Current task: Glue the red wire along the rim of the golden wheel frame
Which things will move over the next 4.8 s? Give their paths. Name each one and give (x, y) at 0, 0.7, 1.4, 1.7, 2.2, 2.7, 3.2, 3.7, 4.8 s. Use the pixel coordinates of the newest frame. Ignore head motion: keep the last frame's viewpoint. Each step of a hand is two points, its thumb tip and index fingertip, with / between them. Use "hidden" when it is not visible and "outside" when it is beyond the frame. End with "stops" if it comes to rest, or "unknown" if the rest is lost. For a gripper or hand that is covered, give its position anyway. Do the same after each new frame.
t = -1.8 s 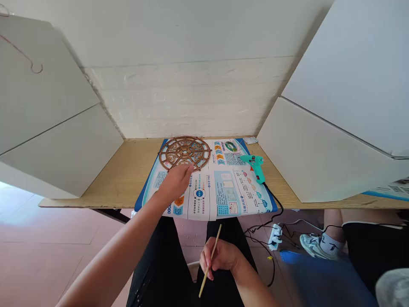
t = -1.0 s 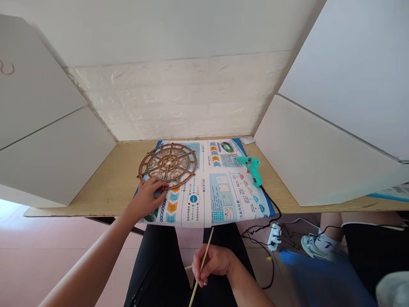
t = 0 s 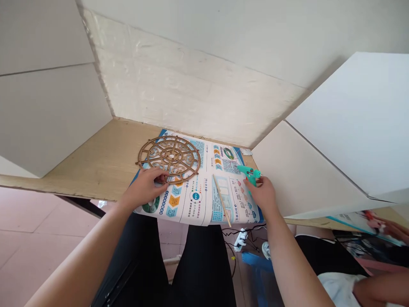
teal hot glue gun: (251, 174) (193, 187) (191, 186) (190, 188) (193, 188) (194, 189) (195, 189) (196, 189) (200, 187)
right hand: (248, 179)/(253, 178) (193, 192)/(195, 192) (188, 190)/(191, 190) (189, 192)/(193, 190) (191, 193)/(194, 191) (193, 193)/(195, 191) (194, 194)/(196, 191) (197, 194)/(198, 191) (198, 193)/(201, 191)

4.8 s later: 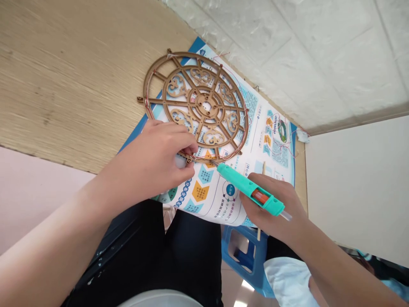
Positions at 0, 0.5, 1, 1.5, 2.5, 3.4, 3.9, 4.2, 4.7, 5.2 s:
teal hot glue gun: (251, 190) (252, 190) (254, 189) (254, 189) (260, 187) (262, 186) (263, 185) (264, 184) (265, 183) (268, 180)
right hand: (241, 195)/(255, 200) (244, 195)/(260, 201) (245, 194)/(260, 201) (249, 192)/(261, 200) (252, 189)/(266, 200) (252, 190)/(267, 200) (255, 189)/(268, 200) (255, 188)/(270, 199) (254, 188)/(266, 198) (252, 186)/(263, 198)

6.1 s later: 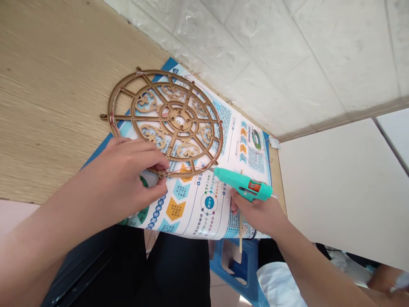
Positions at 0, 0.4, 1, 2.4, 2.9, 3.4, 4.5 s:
golden wheel frame with red wire: (168, 121) (168, 121) (167, 120) (178, 124) (194, 133) (191, 134) (180, 121)
teal hot glue gun: (244, 184) (245, 183) (247, 181) (317, 174) (278, 175) stops
thin wooden stick: (241, 222) (241, 222) (241, 222) (241, 222) (241, 222) (236, 216) (240, 160)
left hand: (164, 177)/(166, 173) (164, 176)/(165, 174) (165, 175)/(166, 173) (166, 184)/(165, 178) (183, 187)/(170, 177) (179, 184)/(168, 175) (170, 171)/(174, 177)
right hand: (232, 191)/(237, 204) (232, 191)/(236, 206) (231, 189)/(236, 208) (310, 174)/(303, 178) (291, 188)/(288, 187) (263, 222)/(244, 223) (207, 162)/(221, 163)

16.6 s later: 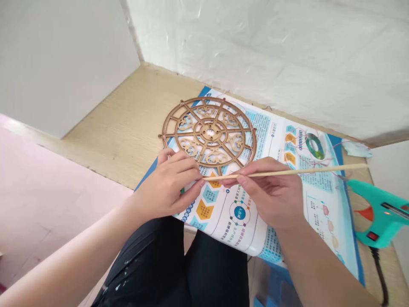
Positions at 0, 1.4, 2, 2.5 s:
golden wheel frame with red wire: (209, 135) (251, 164) (215, 137) (218, 137)
thin wooden stick: (286, 172) (359, 179) (323, 146) (302, 148)
left hand: (202, 182)/(198, 186) outside/(237, 304) (246, 178)/(240, 181) (243, 171)/(239, 177)
right hand: (237, 178)/(241, 176) (322, 174)/(300, 163) (287, 141)/(286, 154) (276, 145)/(275, 156)

